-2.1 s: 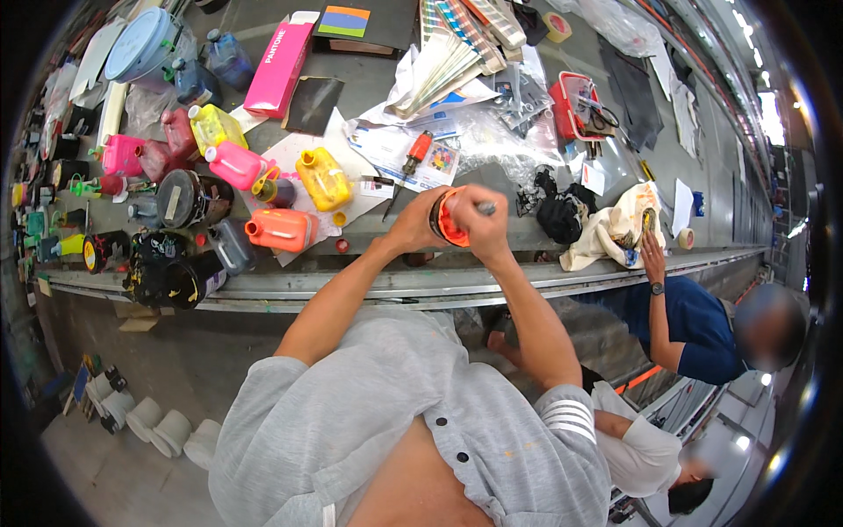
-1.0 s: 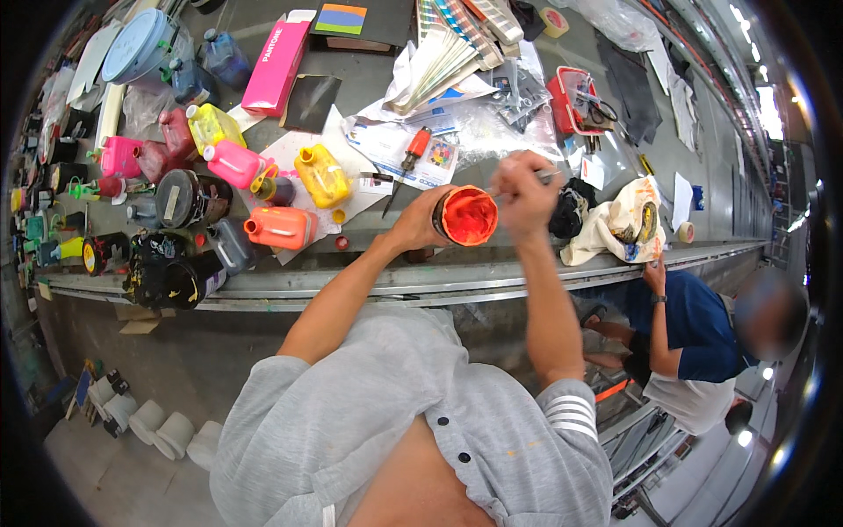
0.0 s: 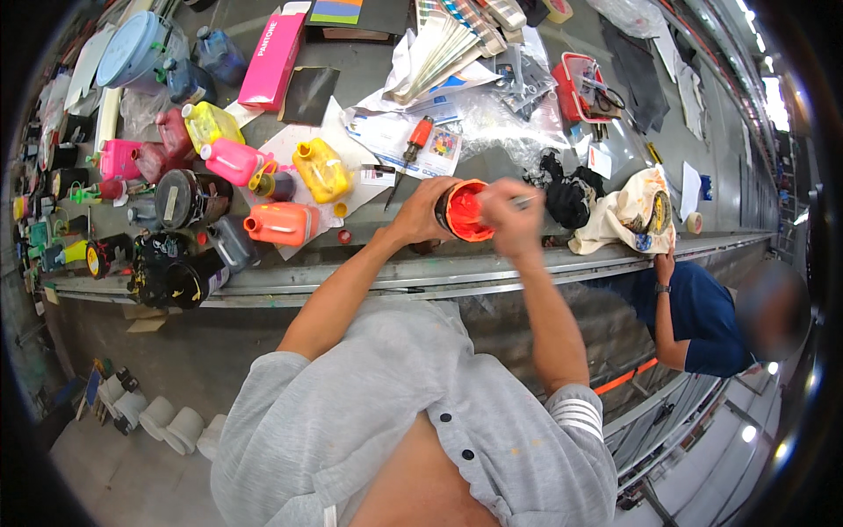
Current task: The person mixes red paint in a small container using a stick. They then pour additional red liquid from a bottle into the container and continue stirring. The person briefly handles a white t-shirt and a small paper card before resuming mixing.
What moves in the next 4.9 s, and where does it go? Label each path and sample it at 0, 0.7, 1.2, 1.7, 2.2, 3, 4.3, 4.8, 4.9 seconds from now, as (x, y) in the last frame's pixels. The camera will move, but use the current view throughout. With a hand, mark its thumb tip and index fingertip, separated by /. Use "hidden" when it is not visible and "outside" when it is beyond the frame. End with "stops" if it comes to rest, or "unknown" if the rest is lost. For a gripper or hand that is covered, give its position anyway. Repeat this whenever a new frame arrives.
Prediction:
small black container of red-orange paint: (465, 211) (474, 218) (477, 219) (476, 220) (469, 223) (462, 224) (467, 218) (480, 223) (466, 228)
gray-handled stirring stick: (498, 208) (516, 217) (523, 211) (520, 217) (499, 223) (485, 220) (494, 217) (519, 197) (479, 222)
left hand: (457, 238)/(464, 186) (448, 238)/(481, 187) (469, 245)/(462, 191) (463, 244)/(465, 192) (462, 245)/(466, 191) (454, 241)/(474, 193) stops
right hand: (501, 189)/(502, 203) (524, 220)/(531, 228) (545, 183)/(548, 203) (520, 198)/(526, 215) (502, 199)/(504, 210) (468, 202)/(477, 208) (485, 196)/(486, 208) (518, 180)/(523, 189) (469, 201)/(477, 207)

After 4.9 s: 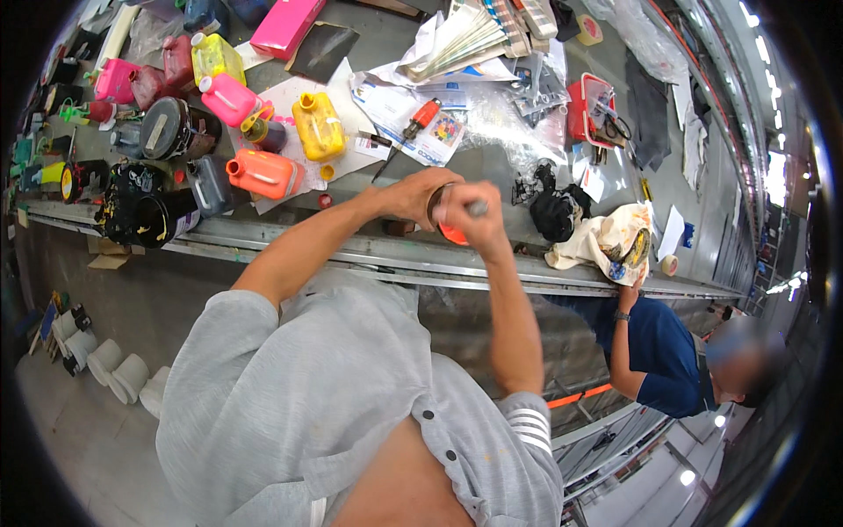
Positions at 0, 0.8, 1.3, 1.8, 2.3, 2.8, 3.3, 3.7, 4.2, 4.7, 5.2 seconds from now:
small black container of red-orange paint: (449, 216) (457, 208) (469, 207) (449, 194) (463, 193) (458, 198) (455, 203) (453, 200) (442, 197) (459, 202) (460, 200)
gray-handled stirring stick: (468, 209) (485, 204) (513, 193) (513, 193) (508, 169) (514, 193) (498, 208) (520, 190) (506, 172) (520, 191) (473, 212)
left hand: (432, 229)/(459, 187) (439, 229)/(465, 188) (441, 225)/(468, 185) (432, 218)/(432, 162) (454, 219)/(457, 169) (446, 221)/(453, 174) (445, 222)/(451, 176) (437, 223)/(463, 171) (450, 218)/(448, 177) (449, 224)/(454, 177) (437, 222)/(460, 176)
right hand: (462, 187)/(469, 194) (468, 198)/(477, 214) (536, 170)/(531, 182) (537, 155)/(543, 172) (500, 148)/(510, 164) (515, 166)/(521, 183) (502, 180)/(508, 202) (517, 195)/(530, 205) (492, 146)/(491, 157) (511, 167)/(515, 182) (446, 205)/(458, 203)

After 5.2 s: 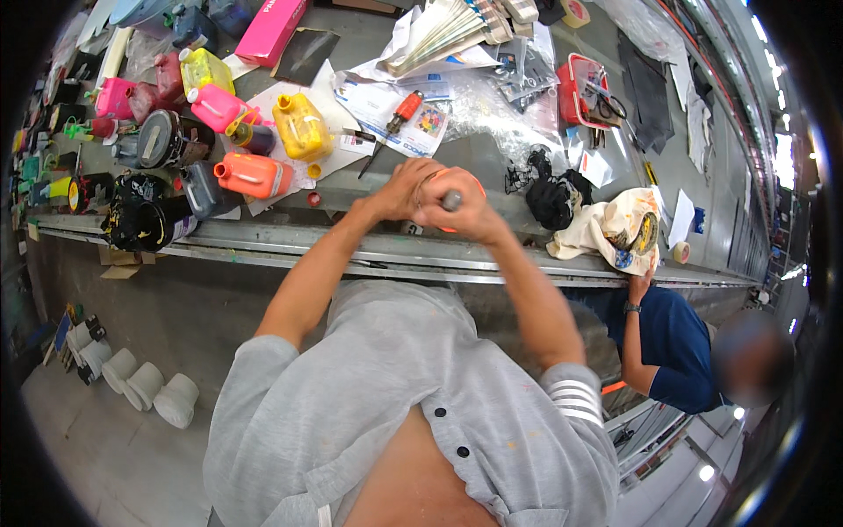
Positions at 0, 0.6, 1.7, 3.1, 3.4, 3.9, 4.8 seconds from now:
gray-handled stirring stick: (452, 200) (475, 173) (452, 201) (492, 182) (462, 162) (491, 174) (482, 157)
left hand: (429, 216)/(449, 168) (445, 213)/(434, 162) (420, 215)/(441, 165) (424, 214)/(439, 155) (443, 219)/(423, 160) (433, 216)/(436, 162) (438, 223)/(425, 157)
right hand: (422, 194)/(437, 191) (460, 172)/(473, 178) (431, 203)/(443, 199) (488, 178)/(496, 181) (449, 155)/(464, 167) (487, 159)/(500, 175) (496, 134)/(504, 149)

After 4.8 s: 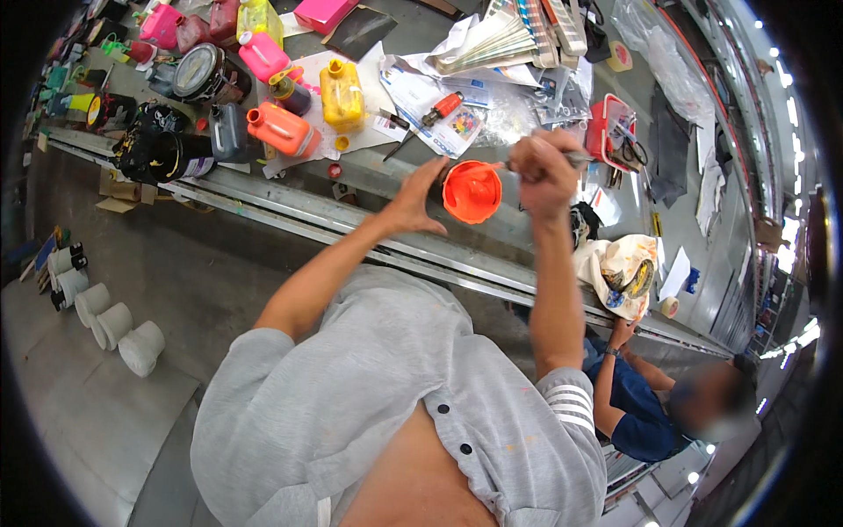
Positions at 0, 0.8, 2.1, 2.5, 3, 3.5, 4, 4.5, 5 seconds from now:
small black container of red-orange paint: (470, 192) (465, 194) (473, 201) (475, 204) (473, 204) (436, 186) (451, 177) (438, 181) (447, 178)
gray-handled stirring stick: (514, 163) (488, 191) (506, 208) (519, 187) (495, 214) (502, 175) (472, 172) (482, 182) (491, 172)
left hand: (449, 224)/(451, 157) (452, 217)/(465, 167) (450, 222)/(475, 176) (450, 224)/(475, 177) (442, 214)/(483, 180) (450, 209)/(444, 169) (439, 203)/(439, 165) (441, 207)/(449, 164) (443, 210)/(452, 161)
right hand: (531, 144)/(535, 160) (499, 167)/(503, 188) (511, 192)/(516, 203) (518, 180)/(521, 196) (484, 215)/(499, 215) (479, 160)/(484, 169) (451, 152)/(460, 162) (465, 170)/(471, 178) (485, 145)/(485, 152)

